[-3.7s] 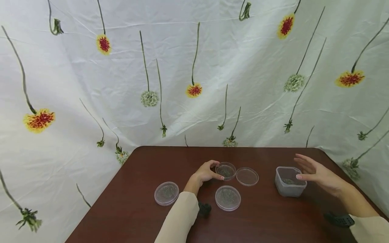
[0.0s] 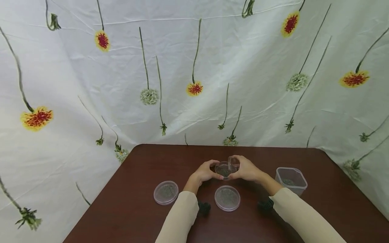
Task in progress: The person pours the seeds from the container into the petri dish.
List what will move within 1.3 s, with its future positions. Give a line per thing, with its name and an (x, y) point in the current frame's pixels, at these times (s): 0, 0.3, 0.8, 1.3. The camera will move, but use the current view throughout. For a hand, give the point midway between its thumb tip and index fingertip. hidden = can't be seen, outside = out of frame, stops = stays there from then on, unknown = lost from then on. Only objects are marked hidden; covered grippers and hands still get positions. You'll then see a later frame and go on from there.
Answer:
clear petri dish lid: (233, 166) (227, 166) (225, 169) (225, 170)

